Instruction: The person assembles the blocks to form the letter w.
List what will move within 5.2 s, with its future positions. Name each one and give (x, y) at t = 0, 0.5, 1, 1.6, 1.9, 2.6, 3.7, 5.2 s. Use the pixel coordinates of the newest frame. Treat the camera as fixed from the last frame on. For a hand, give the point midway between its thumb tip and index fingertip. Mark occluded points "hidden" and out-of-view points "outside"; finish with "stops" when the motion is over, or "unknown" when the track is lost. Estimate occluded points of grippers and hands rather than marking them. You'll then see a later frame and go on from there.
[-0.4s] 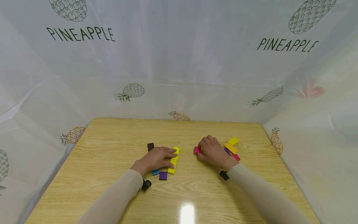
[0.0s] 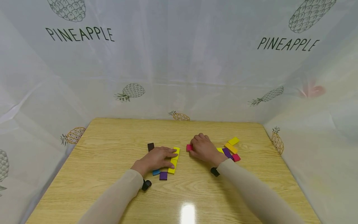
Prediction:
pink square block: (189, 148) (184, 146) stops
orange rectangular block: (231, 148) (231, 148) (231, 148) (231, 148) (231, 148) hidden hidden (219, 142)
right hand: (193, 150) (187, 148) (185, 148) (185, 148) (185, 148) (186, 148) (216, 147) (223, 145)

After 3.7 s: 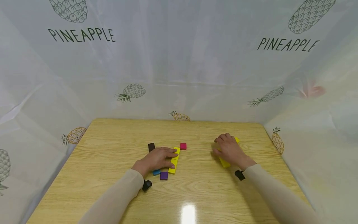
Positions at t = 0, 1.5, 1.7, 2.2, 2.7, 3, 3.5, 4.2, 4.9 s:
orange rectangular block: hidden (220, 142) (223, 143) (218, 142) (212, 142) (209, 142) (209, 142) (206, 146) (192, 155)
right hand: (217, 147) (223, 145) (228, 147) (225, 150) (218, 149) (215, 147) (211, 144) (209, 148) (194, 157)

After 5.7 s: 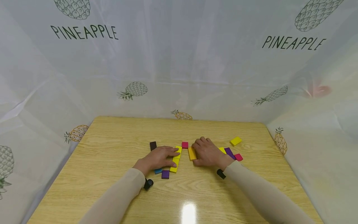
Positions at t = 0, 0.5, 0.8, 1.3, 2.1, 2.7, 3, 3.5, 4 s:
right hand: (193, 156) (193, 156) (193, 156) (193, 156) (204, 144) (222, 137) (233, 136) (239, 141) (239, 144)

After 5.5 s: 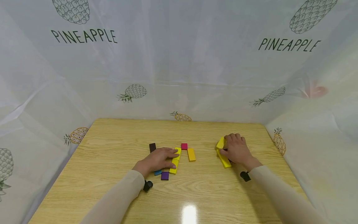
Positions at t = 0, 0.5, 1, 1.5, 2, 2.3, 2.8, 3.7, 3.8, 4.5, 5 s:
short yellow block: (220, 143) (208, 155) (204, 167) (200, 169) (196, 169) stops
right hand: (225, 146) (212, 157) (206, 169) (203, 172) (198, 172) (196, 172) (196, 171) (198, 169) (198, 169) (200, 166) (203, 165)

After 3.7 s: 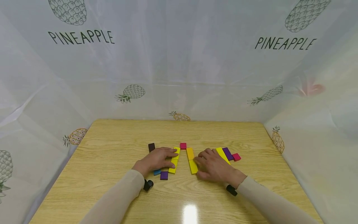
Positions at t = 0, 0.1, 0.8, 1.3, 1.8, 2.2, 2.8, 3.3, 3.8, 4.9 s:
left hand: (177, 162) (177, 162) (179, 159) (191, 163) (196, 166) stops
right hand: (196, 168) (197, 168) (199, 165) (201, 164) (211, 163) (229, 157) (239, 158) (241, 160) (241, 162) (235, 161)

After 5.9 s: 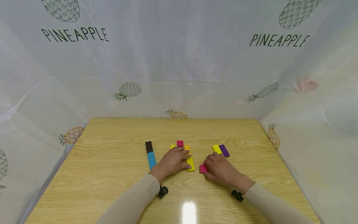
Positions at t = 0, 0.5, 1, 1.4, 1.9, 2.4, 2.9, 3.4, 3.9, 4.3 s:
long yellow block: (217, 150) (217, 150) (217, 150) (217, 150) (217, 150) (217, 150) (218, 154) (215, 157) (212, 157) (212, 157)
right hand: (206, 172) (203, 176) (201, 177) (201, 177) (201, 177) (209, 169) (225, 166) (223, 169) (216, 162) (214, 159)

